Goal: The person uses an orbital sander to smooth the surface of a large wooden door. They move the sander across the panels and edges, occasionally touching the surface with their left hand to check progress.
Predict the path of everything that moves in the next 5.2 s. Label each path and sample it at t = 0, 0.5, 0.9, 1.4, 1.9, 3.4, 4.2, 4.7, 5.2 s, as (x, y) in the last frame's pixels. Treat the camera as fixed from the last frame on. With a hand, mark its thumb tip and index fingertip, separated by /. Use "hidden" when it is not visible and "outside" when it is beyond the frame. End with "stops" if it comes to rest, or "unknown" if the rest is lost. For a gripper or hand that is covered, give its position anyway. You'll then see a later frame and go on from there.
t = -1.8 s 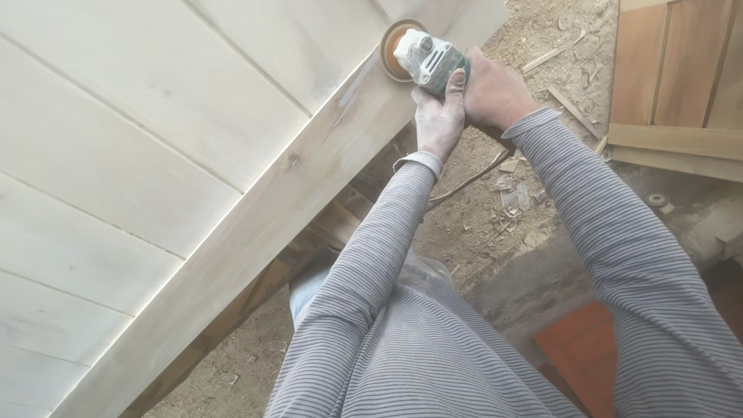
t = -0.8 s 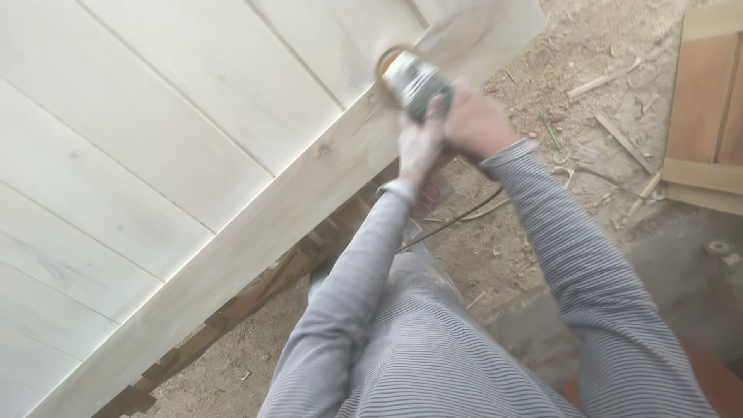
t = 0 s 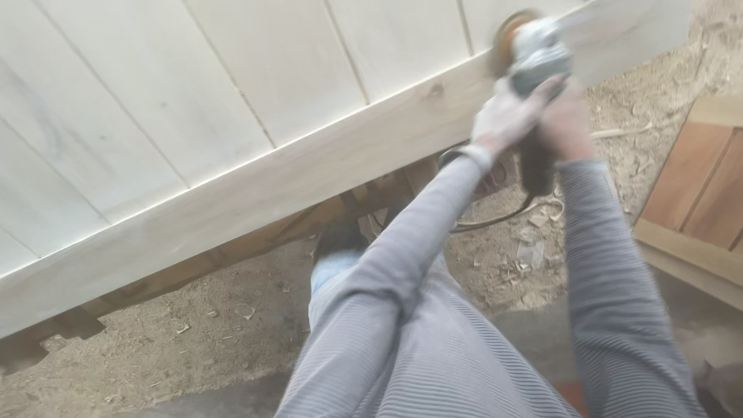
teal and white power sander: (536, 60) (253, 210) (415, 150) (590, 54) (475, 120) (636, 76) (287, 223) (462, 148) (303, 212)
left hand: (558, 78)/(511, 81) (268, 222)/(273, 204) (433, 166)/(415, 155) (624, 71)/(572, 70) (489, 146)/(459, 148) (655, 91)/(590, 93) (301, 238)/(300, 218) (485, 166)/(458, 155) (321, 222)/(324, 209)
right hand: (530, 81)/(549, 73) (272, 222)/(292, 209) (429, 170)/(446, 164) (603, 93)/(619, 85) (475, 153)/(496, 133) (609, 98)/(610, 96) (309, 246)/(324, 221) (480, 172)/(496, 163) (322, 226)/(338, 210)

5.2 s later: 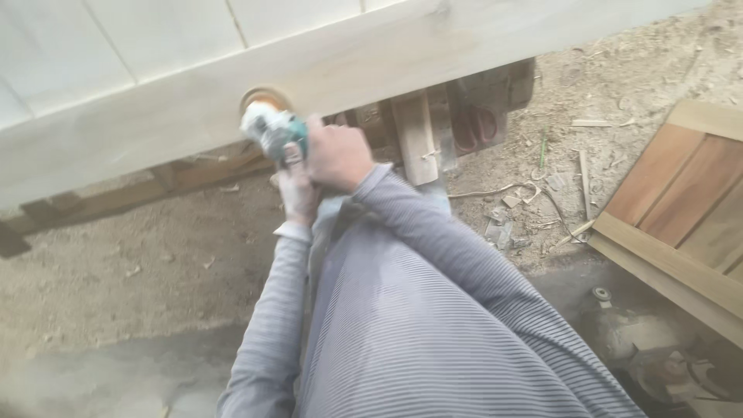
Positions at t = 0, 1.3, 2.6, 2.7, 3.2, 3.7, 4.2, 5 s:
teal and white power sander: (275, 130) outside outside outside (687, 13) (693, 28) outside outside
left hand: (296, 144)/(301, 135) (700, 15)/(625, 23) outside outside (720, 34)/(652, 29) (734, 50)/(672, 37) outside outside/(691, 6)
right hand: (296, 147)/(316, 133) (651, 24)/(648, 17) outside outside (689, 48)/(710, 41) (700, 65)/(717, 60) outside outside

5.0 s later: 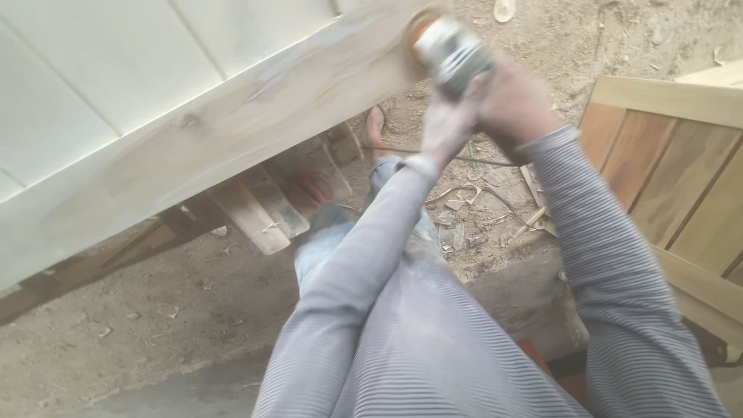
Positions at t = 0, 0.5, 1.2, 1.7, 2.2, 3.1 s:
teal and white power sander: (453, 56) (276, 161) (483, 45) (177, 199) (347, 91) (269, 93)
left hand: (480, 73)/(448, 67) (306, 183)/(293, 158) (499, 61)/(463, 53) (196, 213)/(202, 187) (370, 112)/(362, 90) (290, 119)/(289, 105)
right hand: (477, 79)/(482, 72) (310, 191)/(323, 160) (474, 70)/(481, 59) (210, 216)/(223, 195) (370, 120)/(391, 110) (279, 135)/(302, 122)

